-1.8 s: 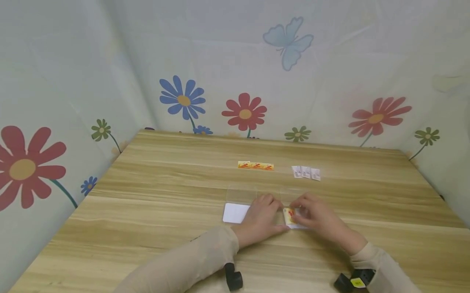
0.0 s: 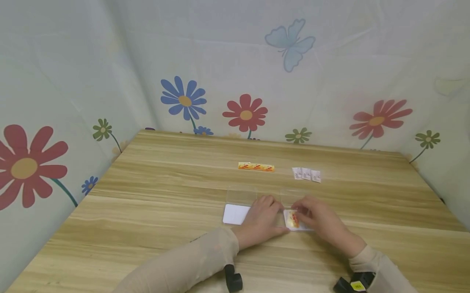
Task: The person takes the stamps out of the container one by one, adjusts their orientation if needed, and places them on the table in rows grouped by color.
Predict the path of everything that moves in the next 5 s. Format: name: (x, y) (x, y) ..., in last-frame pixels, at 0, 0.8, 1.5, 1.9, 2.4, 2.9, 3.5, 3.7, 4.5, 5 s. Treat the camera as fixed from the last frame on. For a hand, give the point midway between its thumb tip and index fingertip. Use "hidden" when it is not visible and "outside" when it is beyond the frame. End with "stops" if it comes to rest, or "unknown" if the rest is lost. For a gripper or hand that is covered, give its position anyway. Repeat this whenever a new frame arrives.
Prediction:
yellow and red stamp: (293, 219) (296, 217) (298, 208) (299, 206) (300, 204) (301, 195) (299, 186) (297, 181) (288, 168) (287, 163)
right hand: (288, 210) (292, 210) (297, 203) (299, 201) (299, 200) (301, 192) (299, 184) (296, 179) (289, 166) (287, 162)

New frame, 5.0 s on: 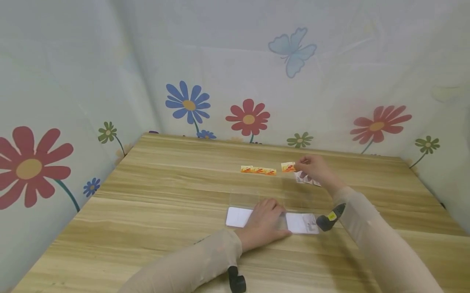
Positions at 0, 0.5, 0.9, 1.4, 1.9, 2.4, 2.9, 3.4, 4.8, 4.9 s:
yellow and red stamp: (289, 167) (287, 167) (286, 167) (282, 169) (281, 171) stops
right hand: (289, 166) (287, 166) (286, 166) (282, 169) (282, 171) (283, 172) (284, 175) (287, 171) (301, 171) (301, 174)

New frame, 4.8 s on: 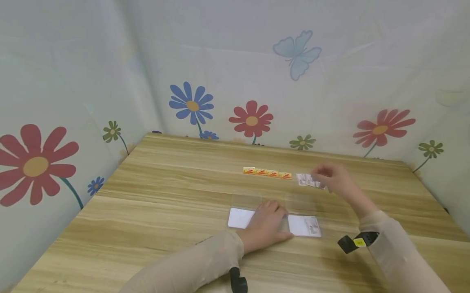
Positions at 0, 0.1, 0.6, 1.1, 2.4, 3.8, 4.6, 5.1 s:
right hand: (305, 174) (305, 176) (306, 186) (310, 198) (307, 214) (308, 215) (311, 211) (314, 208)

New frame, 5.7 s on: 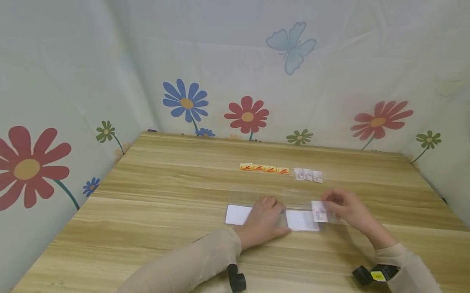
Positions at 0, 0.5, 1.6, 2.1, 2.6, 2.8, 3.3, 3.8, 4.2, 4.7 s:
pale pink stamp: (319, 212) (325, 205) (330, 185) (329, 180) (330, 175) stops
right hand: (315, 200) (320, 194) (324, 175) (324, 172) stops

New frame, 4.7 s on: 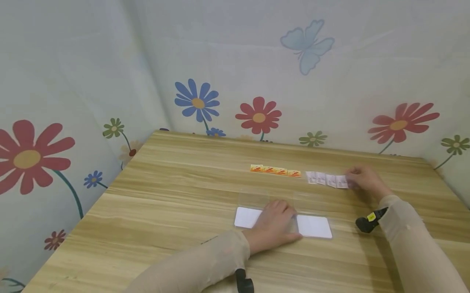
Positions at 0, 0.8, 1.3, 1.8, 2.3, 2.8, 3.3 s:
right hand: (337, 174) (337, 175) (337, 176) (342, 178) (344, 178) (343, 182) (339, 188)

